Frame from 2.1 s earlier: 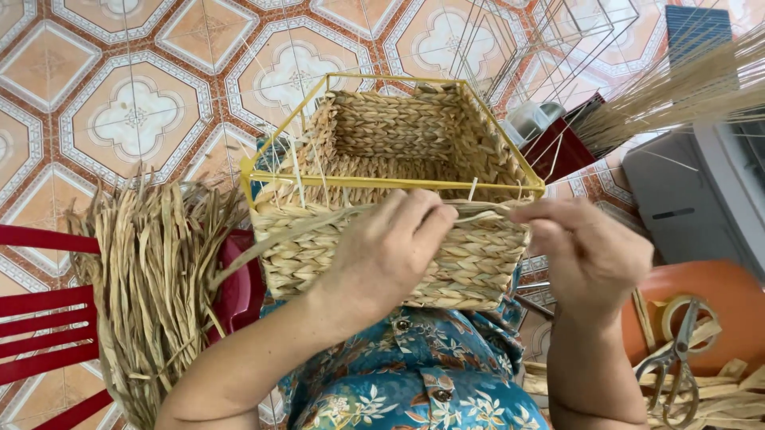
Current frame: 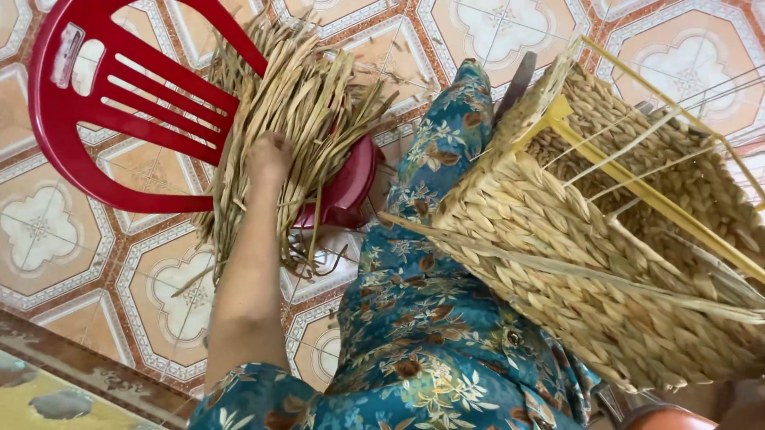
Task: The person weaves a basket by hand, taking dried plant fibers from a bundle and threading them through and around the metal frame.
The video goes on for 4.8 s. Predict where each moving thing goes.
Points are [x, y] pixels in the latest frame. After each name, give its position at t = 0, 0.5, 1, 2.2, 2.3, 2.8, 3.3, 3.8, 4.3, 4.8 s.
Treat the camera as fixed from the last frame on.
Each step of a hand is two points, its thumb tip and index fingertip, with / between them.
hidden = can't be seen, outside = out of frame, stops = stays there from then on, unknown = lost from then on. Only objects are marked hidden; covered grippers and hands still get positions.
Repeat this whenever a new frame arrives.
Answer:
woven basket with yellow metal frame: hidden hidden [617, 243] [623, 231] [621, 235] [657, 204] [660, 202] [659, 202] [655, 201] [654, 199]
pale dried fiber strand: hidden hidden [572, 286] [565, 260] [556, 260] [498, 225] [497, 215] hidden hidden hidden
yellowish dried fiber strand: hidden hidden hidden outside outside [572, 201] [603, 198] [599, 197] [585, 199] [573, 207]
left hand: [289, 141]/[285, 137] [274, 142]/[276, 141] [318, 113]/[319, 104] outside [299, 13]/outside [709, 303]/[764, 286] [724, 283]/[740, 271] [713, 295]/[749, 276] [728, 280]/[745, 266] [661, 288]/[755, 259]

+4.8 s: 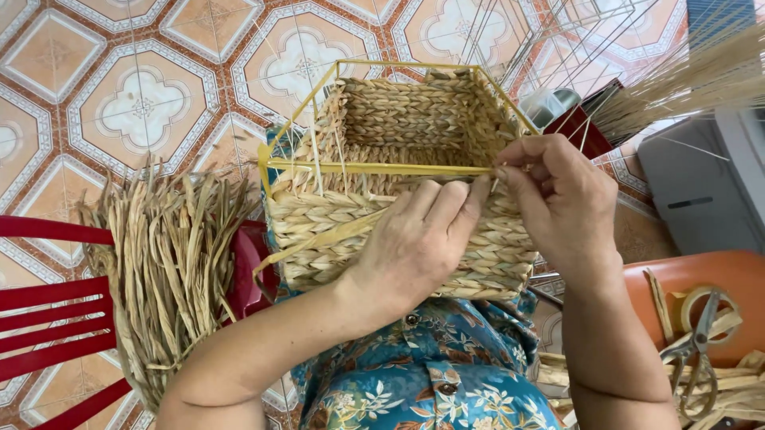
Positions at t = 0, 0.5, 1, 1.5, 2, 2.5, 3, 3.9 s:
pale dried fiber strand: hidden [295, 160] [294, 145] [300, 283] [378, 318] [390, 307] [434, 222] [311, 226]
yellowish dried fiber strand: [341, 232] [388, 248] [432, 263] [469, 222] [468, 222] [467, 221] [471, 219] [407, 269]
left hand: [458, 234]/[481, 178] [455, 218]/[420, 201] [462, 231]/[452, 215] [472, 221]/[473, 202] [473, 213]/[474, 186] [470, 207]/[460, 185] [469, 208]/[464, 182] [195, 267]/[200, 273]
right hand: [507, 168]/[515, 152] [478, 185]/[481, 174] [490, 203]/[486, 186] [532, 102]/[520, 88] [478, 176]/[456, 177] [461, 180]/[441, 182] [473, 175]/[445, 175] [566, 127]/[546, 105]

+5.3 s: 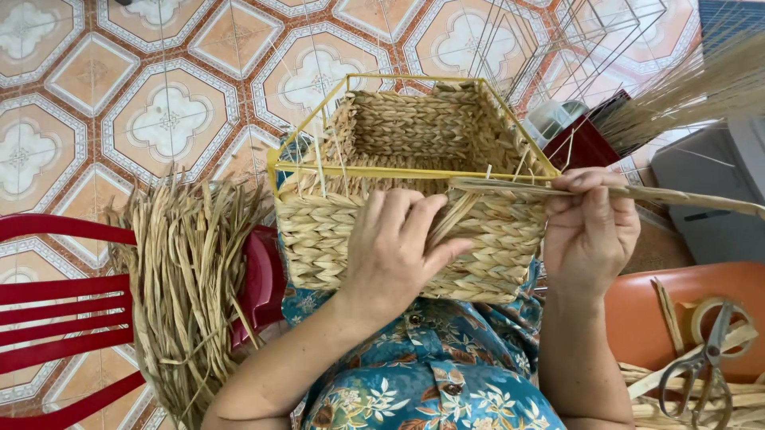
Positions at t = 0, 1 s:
pale dried fiber strand: [628, 193] [595, 275]
yellowish dried fiber strand: [446, 222] [316, 250]
left hand: [458, 237]/[439, 198] [426, 179]/[420, 174]
right hand: [602, 189]/[583, 192] [550, 254]/[541, 248]

